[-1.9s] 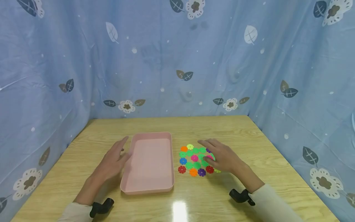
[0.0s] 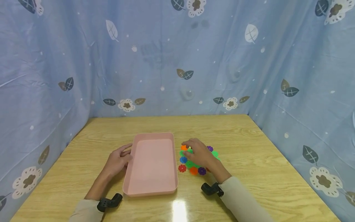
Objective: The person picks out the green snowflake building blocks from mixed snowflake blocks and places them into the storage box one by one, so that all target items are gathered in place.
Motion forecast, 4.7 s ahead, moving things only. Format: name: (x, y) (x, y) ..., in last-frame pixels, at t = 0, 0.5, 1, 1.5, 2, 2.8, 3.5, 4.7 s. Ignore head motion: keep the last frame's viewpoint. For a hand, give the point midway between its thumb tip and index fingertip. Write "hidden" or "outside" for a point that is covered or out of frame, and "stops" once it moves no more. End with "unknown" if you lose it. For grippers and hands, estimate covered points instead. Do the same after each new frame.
green snowflake block: (183, 154) (183, 154) (183, 154) (183, 153) (184, 152) (175, 146) (158, 153) (141, 175)
right hand: (183, 150) (183, 152) (181, 155) (184, 153) (185, 151) (174, 144) (159, 152) (141, 175)

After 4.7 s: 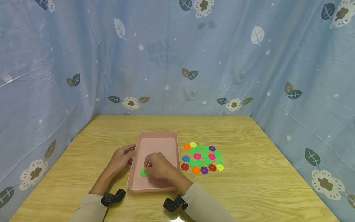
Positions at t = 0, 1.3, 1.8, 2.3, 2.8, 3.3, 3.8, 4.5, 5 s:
right hand: (145, 171) (145, 172) (153, 161) (169, 147) (183, 144) (192, 149) stops

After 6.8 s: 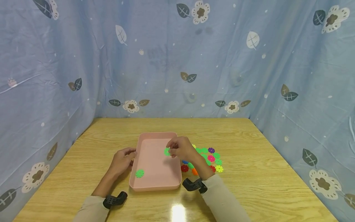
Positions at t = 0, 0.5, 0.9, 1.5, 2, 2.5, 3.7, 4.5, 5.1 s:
green snowflake block: (168, 152) (162, 157) (157, 165) (153, 170) (149, 173) stops
right hand: (169, 150) (163, 156) (158, 164) (155, 171) (153, 173) (152, 173) (166, 150) (190, 143) (197, 148)

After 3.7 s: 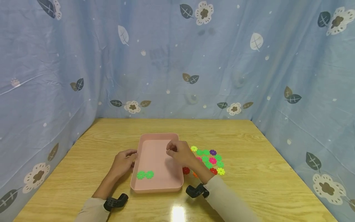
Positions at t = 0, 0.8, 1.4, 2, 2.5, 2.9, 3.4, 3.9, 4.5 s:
green snowflake block: (200, 153) (200, 153) (200, 153) (200, 152) (199, 151) (198, 149) (192, 146) (183, 146) (173, 151)
right hand: (167, 152) (192, 144) (199, 150) (199, 153) (200, 152) (199, 149) (192, 145) (183, 145) (173, 150)

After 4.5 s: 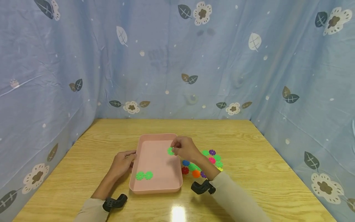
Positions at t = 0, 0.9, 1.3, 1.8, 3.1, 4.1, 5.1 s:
green snowflake block: (171, 151) (162, 163) (159, 170) (158, 174) stops
right hand: (172, 150) (164, 164) (162, 169) (160, 172) (161, 169) (182, 151) (191, 168)

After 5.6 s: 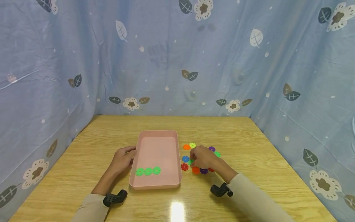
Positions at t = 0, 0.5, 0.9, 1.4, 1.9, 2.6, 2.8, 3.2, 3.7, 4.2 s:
green snowflake block: (191, 163) (192, 162) (188, 158) (181, 155) (174, 156) (166, 162) (165, 164) (164, 167) (165, 169) (165, 171)
right hand: (191, 165) (193, 162) (189, 157) (183, 155) (175, 156) (167, 161) (166, 163) (166, 165) (167, 169) (166, 171)

